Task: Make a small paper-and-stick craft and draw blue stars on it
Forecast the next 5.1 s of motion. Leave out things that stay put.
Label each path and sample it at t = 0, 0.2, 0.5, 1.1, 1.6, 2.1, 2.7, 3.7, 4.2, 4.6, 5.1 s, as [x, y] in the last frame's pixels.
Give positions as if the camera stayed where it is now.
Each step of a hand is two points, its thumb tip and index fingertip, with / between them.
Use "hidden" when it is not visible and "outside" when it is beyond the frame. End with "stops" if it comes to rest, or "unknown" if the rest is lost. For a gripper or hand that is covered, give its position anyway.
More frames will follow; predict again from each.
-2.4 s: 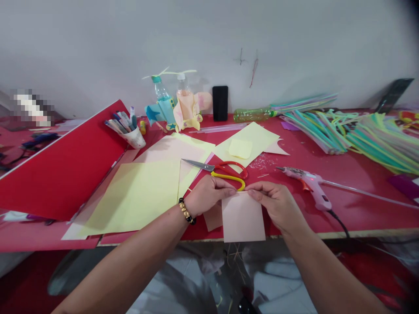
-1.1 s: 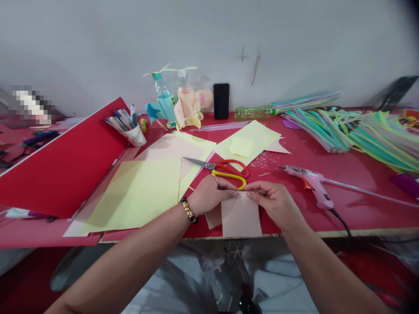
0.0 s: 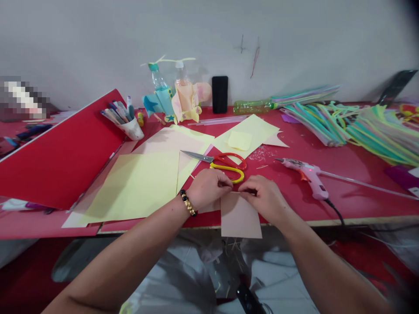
left hand: [231, 187]/[234, 190] [230, 189]/[235, 191] [229, 190]/[232, 192] [229, 192]/[228, 193] [230, 196]/[227, 200] [227, 197]/[225, 201] [229, 191]/[228, 193] [227, 192]/[227, 195] [228, 193]/[231, 198] [227, 192]/[231, 196] [228, 194]/[229, 201]
right hand: [243, 192]/[240, 193] [244, 192]/[240, 193] [250, 192]/[241, 194] [252, 194]/[247, 199] [249, 197]/[247, 201] [253, 203]/[250, 206] [249, 195]/[246, 200] [250, 193]/[250, 197] [251, 194]/[246, 198] [253, 192]/[246, 197] [250, 195]/[247, 199]

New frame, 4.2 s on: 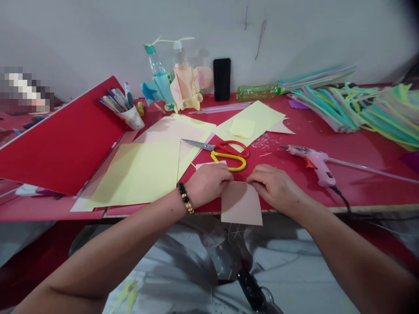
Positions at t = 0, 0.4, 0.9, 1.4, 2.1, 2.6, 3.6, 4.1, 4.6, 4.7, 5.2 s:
left hand: [228, 180]/[232, 185] [227, 179]/[232, 183] [228, 181]/[229, 188] [230, 187]/[231, 187] [227, 179]/[230, 182] [226, 179]/[229, 182] [226, 181]/[232, 183] [230, 184]/[233, 189] [229, 187]/[228, 191] [230, 188]/[228, 192] [227, 182]/[231, 186]
right hand: [252, 181]/[247, 186] [254, 179]/[247, 184] [251, 182]/[248, 186] [253, 188]/[251, 191] [252, 180]/[250, 183] [253, 180]/[250, 182] [257, 182]/[248, 184] [254, 184]/[246, 187] [252, 189]/[251, 193] [252, 189]/[252, 193] [253, 184]/[247, 188]

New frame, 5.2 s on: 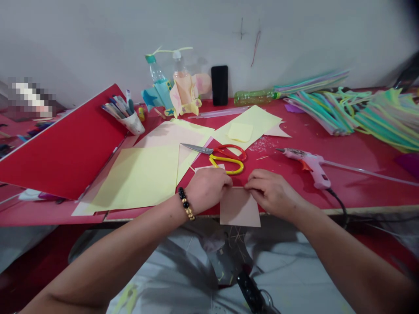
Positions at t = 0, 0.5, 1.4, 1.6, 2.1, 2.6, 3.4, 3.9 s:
pale pink paper sheet (rolled into a thin tube): [240, 207] [239, 208] [242, 200] [241, 199] [237, 198] stops
left hand: [225, 185]/[229, 189] [229, 185]/[228, 185] [232, 178]/[231, 181] [232, 179]/[230, 181] [232, 178]/[233, 178] stops
right hand: [250, 187]/[244, 191] [253, 187]/[247, 190] [246, 176]/[246, 180] [246, 176]/[245, 179] [244, 177]/[243, 178] [244, 173]/[241, 175] [243, 177]/[242, 176] [243, 177]/[241, 177]

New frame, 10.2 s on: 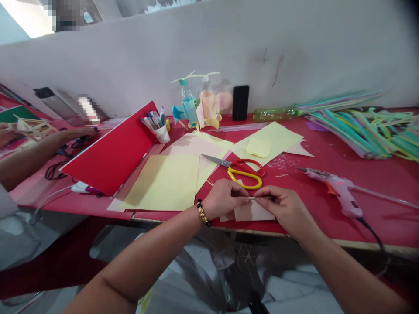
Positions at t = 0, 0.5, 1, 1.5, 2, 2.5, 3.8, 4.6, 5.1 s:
pale pink paper sheet (rolled into a thin tube): [253, 208] [253, 208] [252, 207] [252, 206] [252, 206] [251, 204] [250, 202] [255, 199] [254, 197]
left hand: [253, 201]/[250, 199] [252, 199]/[251, 199] [250, 201]/[251, 201] [250, 199]/[250, 200] [250, 200]/[252, 201] [251, 201]/[250, 202] [222, 154]/[218, 140] [252, 198]/[248, 201] [257, 200]/[251, 201]

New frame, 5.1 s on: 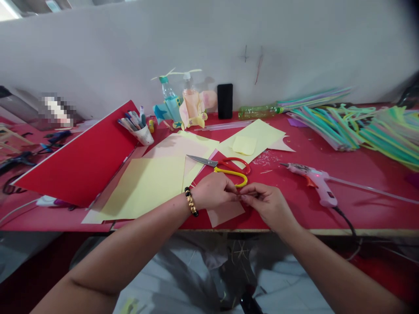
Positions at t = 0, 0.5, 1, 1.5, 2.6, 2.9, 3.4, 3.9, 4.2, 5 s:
pale pink paper sheet (rolled into a thin tube): [240, 196] [241, 194] [256, 180] [256, 183] [254, 186] [254, 187] [256, 188] [261, 192] [263, 192] [264, 190]
left hand: [242, 199]/[237, 200] [245, 199]/[239, 199] [265, 180]/[253, 187] [264, 182]/[255, 190] [264, 184]/[254, 190] [263, 185]/[254, 192] [266, 185]/[256, 196] [267, 191]/[257, 196] [263, 205]/[268, 191] [263, 200]/[270, 195]
right hand: [242, 196]/[240, 193] [245, 193]/[242, 190] [251, 198]/[272, 158] [251, 199]/[264, 162] [255, 202]/[260, 166] [255, 203]/[260, 166] [261, 185]/[262, 166] [265, 181]/[264, 179] [272, 176]/[272, 176] [272, 175]/[272, 181]

